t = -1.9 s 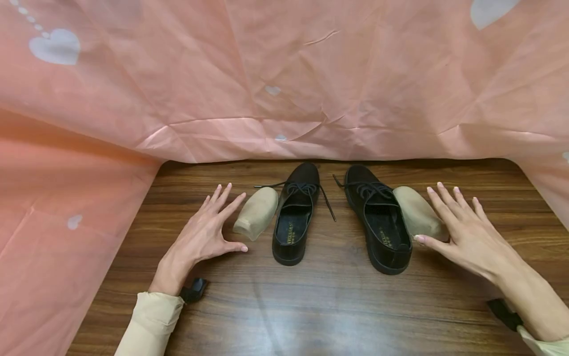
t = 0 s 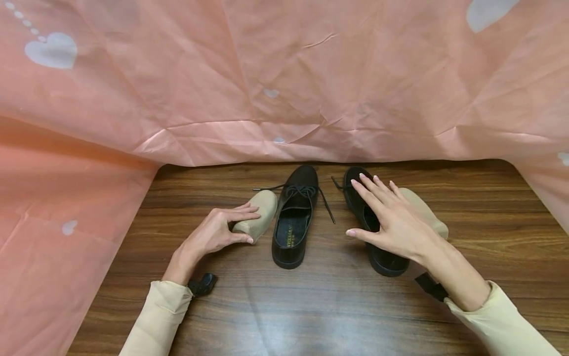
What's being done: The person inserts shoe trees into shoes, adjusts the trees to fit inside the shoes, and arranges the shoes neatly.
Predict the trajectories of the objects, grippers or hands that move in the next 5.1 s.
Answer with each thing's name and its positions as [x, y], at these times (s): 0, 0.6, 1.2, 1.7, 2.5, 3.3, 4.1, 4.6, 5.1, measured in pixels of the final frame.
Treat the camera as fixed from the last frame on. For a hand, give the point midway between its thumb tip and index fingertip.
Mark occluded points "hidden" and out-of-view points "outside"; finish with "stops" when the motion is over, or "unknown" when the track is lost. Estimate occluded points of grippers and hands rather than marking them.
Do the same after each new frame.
beige shoe tree: [257, 217] [258, 216] [257, 213] [256, 216] [259, 218] [257, 221] [262, 227] [270, 235] [278, 243]
left hand: [262, 229] [261, 226] [261, 223] [260, 225] [262, 227] [261, 230] [265, 235] [273, 242] [277, 246]
right hand: [355, 206] [340, 208] [336, 209] [327, 213] [318, 209] [312, 209] [310, 198] stops

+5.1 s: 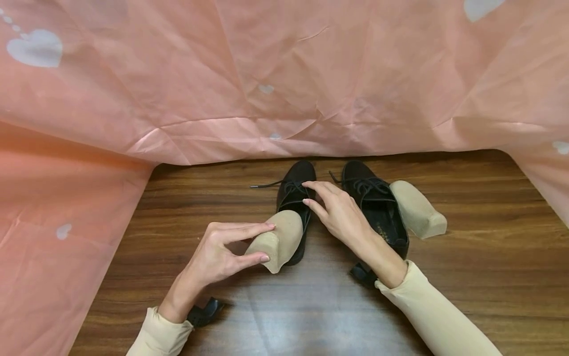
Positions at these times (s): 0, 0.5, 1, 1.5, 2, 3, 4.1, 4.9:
beige shoe tree: [277, 240] [285, 236] [288, 234] [290, 231] [290, 230] [292, 223] [293, 217] [295, 215]
left hand: [276, 244] [284, 242] [288, 241] [289, 238] [289, 235] [288, 224] [291, 218] [293, 216]

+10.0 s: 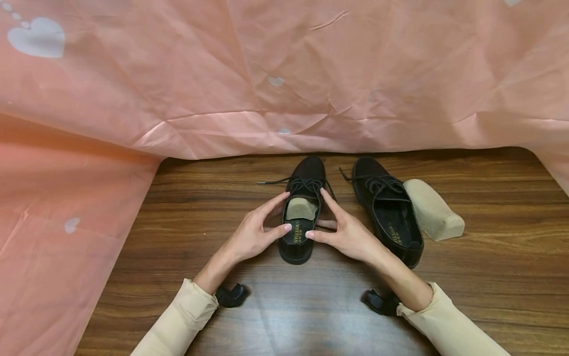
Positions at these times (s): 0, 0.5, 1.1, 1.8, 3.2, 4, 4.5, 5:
black lace-up shoe: [302, 211] [302, 210] [300, 206] [287, 206] [257, 202] [243, 202] [234, 198] [230, 199]
beige shoe tree: [301, 209] [301, 208] [299, 205] [285, 204] [255, 200] [240, 200] [232, 196] [227, 197]
left hand: [296, 210] [295, 212] [294, 211] [278, 213] [246, 209] [231, 209] [223, 205] [218, 206]
right hand: [319, 209] [317, 214] [315, 210] [301, 208] [268, 203] [253, 201] [245, 197] [240, 198]

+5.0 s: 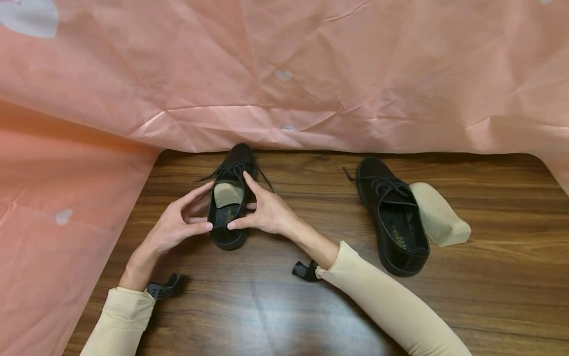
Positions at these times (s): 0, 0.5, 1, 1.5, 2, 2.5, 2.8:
black lace-up shoe: [231, 197] [228, 197] [223, 197] stops
beige shoe tree: [229, 195] [225, 194] [220, 194] [218, 193] stops
left hand: [219, 204] [216, 203] [211, 203] [210, 200] [206, 201] [207, 192] [209, 184]
right hand: [242, 197] [238, 196] [233, 196] [231, 195] [228, 196] [229, 196] [238, 191]

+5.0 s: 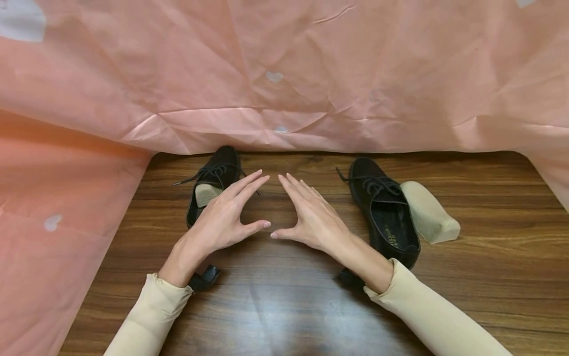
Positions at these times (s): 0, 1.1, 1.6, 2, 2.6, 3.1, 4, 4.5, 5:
beige shoe tree: [429, 213] [429, 213] [429, 213] [429, 213] [429, 213] [429, 213] [429, 213] [439, 212] [443, 211]
left hand: [273, 200] [306, 204] [324, 209] [335, 208] [361, 212] [375, 211] [383, 200] [387, 191] [388, 190]
right hand: [280, 205] [330, 207] [359, 202] [381, 200] [413, 194] unknown

